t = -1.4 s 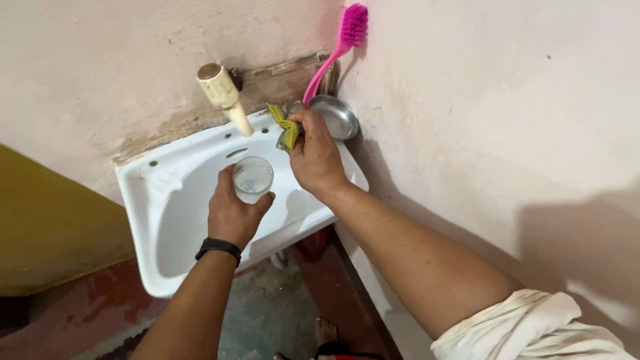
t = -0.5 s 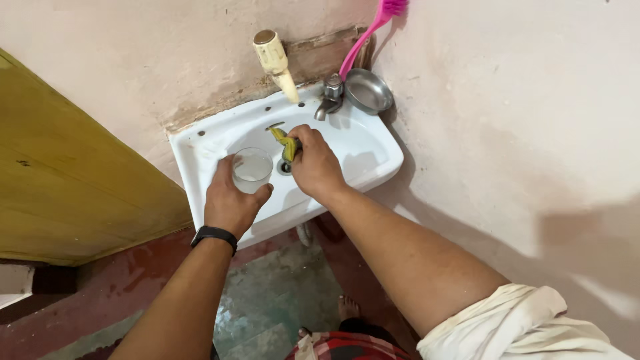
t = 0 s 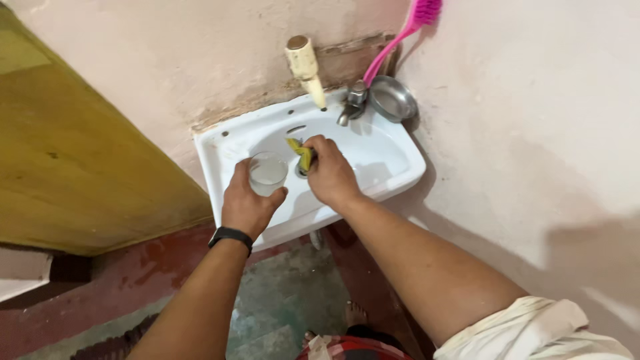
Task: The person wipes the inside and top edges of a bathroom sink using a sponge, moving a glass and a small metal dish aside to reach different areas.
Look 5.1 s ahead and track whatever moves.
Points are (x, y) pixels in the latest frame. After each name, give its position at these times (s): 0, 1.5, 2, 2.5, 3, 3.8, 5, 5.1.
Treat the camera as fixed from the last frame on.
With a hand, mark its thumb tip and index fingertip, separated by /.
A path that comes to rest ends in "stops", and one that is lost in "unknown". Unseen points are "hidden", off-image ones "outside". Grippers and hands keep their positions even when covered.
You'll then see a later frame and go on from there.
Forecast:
clear drinking glass: (267, 173) (270, 188) (291, 184) (333, 169) (357, 158) (349, 129) (318, 123) (316, 121)
yellow-green sponge pad: (302, 155) (309, 151) (326, 147) (359, 139) (388, 122) (399, 116) (379, 118) (378, 118)
left hand: (284, 190)/(252, 160) (279, 209)/(258, 171) (299, 206)/(281, 167) (338, 192)/(323, 151) (363, 178)/(348, 139) (359, 147)/(335, 118) (334, 135)/(303, 115) (331, 135)/(302, 112)
right hand: (314, 159)/(309, 145) (323, 156)/(314, 142) (339, 153)/(332, 139) (372, 147)/(364, 131) (395, 131)/(396, 114) (409, 126)/(407, 107) (390, 126)/(387, 107) (388, 126)/(385, 109)

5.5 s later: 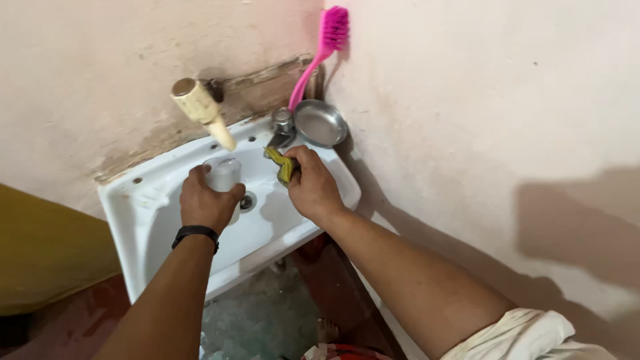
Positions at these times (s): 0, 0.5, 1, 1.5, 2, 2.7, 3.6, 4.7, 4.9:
clear drinking glass: (223, 175) (181, 195) (172, 216) (173, 240) (157, 232) (116, 182) (138, 180) (144, 178) (145, 179)
yellow-green sponge pad: (283, 166) (253, 180) (229, 198) (220, 209) (215, 210) (201, 202) (174, 180) (183, 186) (184, 187)
left hand: (241, 188)/(206, 168) (203, 204)/(167, 192) (191, 230)/(154, 213) (191, 252)/(157, 238) (178, 246)/(135, 227) (133, 194)/(85, 172) (153, 191)/(112, 172) (157, 195)/(116, 178) (157, 194)/(122, 180)
right hand: (296, 173)/(289, 156) (264, 186)/(257, 170) (244, 202)/(234, 185) (234, 213)/(225, 197) (229, 215)/(219, 199) (213, 208)/(205, 191) (193, 183)/(176, 169) (200, 190)/(186, 174) (199, 190)/(185, 174)

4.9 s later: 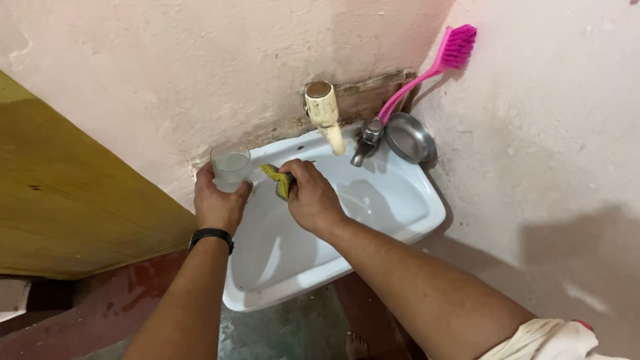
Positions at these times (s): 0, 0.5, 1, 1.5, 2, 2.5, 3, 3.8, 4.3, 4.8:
yellow-green sponge pad: (281, 181) (274, 190) (209, 225) (208, 235) (223, 271) (272, 290) (299, 270) (327, 269) (328, 272) (337, 254)
left hand: (248, 184)/(212, 165) (228, 199)/(197, 171) (192, 224)/(205, 222) (187, 235)/(192, 225) (202, 240)/(201, 227) (250, 255)/(226, 237) (276, 264)/(247, 244) (295, 254)/(266, 234) (309, 251)/(278, 230) (316, 253)/(284, 226)
right hand: (295, 185)/(285, 168) (287, 195)/(278, 181) (224, 228)/(213, 214) (221, 258)/(205, 240) (236, 279)/(223, 270) (281, 294)/(271, 268) (310, 270)/(302, 251) (338, 268)/(323, 251) (333, 274)/(322, 251) (341, 264)/(329, 236)

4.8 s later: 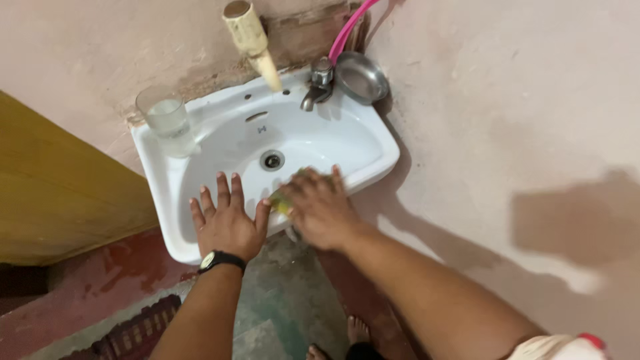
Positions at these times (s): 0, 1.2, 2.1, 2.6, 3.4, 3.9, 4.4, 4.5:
yellow-green sponge pad: (287, 200) (355, 165) (371, 137) (373, 137) (345, 116) (317, 116) (308, 114) (297, 109)
left hand: (265, 200)/(233, 175) (319, 181)/(296, 152) (319, 182)/(301, 152) (314, 182)/(293, 152) (307, 180)/(287, 148) (299, 172)/(277, 147) stops
right hand: (290, 209)/(280, 183) (357, 177)/(350, 155) (360, 158)/(358, 142) (366, 161)/(363, 139) (331, 153)/(330, 120) (312, 152)/(309, 116) (309, 150)/(308, 112) (302, 141)/(299, 101)

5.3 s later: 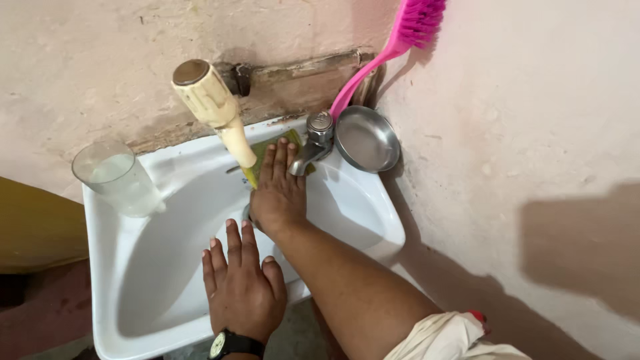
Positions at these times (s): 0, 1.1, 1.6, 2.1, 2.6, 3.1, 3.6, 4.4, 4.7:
yellow-green sponge pad: (270, 158) (271, 165) (220, 179) (211, 180) (199, 186) (187, 222) (168, 242) (143, 263) (135, 263)
left hand: (266, 260)/(242, 225) (271, 260)/(244, 221) (271, 262)/(241, 221) (183, 287)/(141, 254) (163, 291)/(132, 253) (156, 289)/(131, 253) (150, 283)/(115, 255) (124, 288)/(89, 262) (116, 289)/(68, 260)
right hand: (254, 190)/(275, 145) (282, 194)/(277, 156) (232, 206)/(216, 170) (230, 203)/(213, 169) (217, 212)/(199, 178) (187, 242)/(203, 204) (158, 267)/(174, 238) (150, 284)/(151, 254) (132, 288)/(136, 264)

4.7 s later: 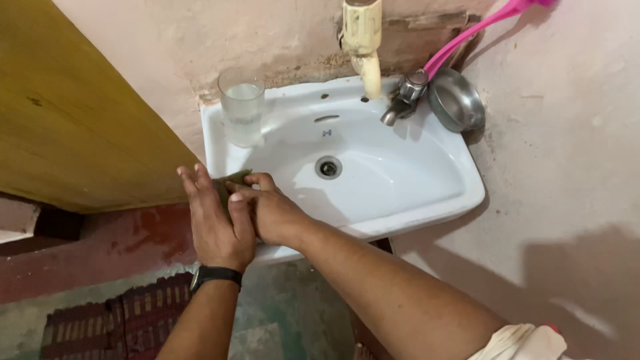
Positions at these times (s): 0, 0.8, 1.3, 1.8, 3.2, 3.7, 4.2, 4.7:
yellow-green sponge pad: (233, 183) (274, 249) (328, 250) (365, 237) (377, 231) (379, 230) (399, 226) (392, 230)
left hand: (237, 192)/(195, 162) (263, 224)/(242, 194) (293, 234)/(276, 209) (329, 208)/(306, 186) (360, 223)/(316, 189) stops
right hand: (232, 203)/(230, 186) (266, 255)/(270, 229) (339, 248)/(330, 231) (376, 232)/(365, 212) (390, 229)/(380, 208) (393, 228)/(384, 207) (411, 223)/(402, 200) (405, 228)/(395, 203)

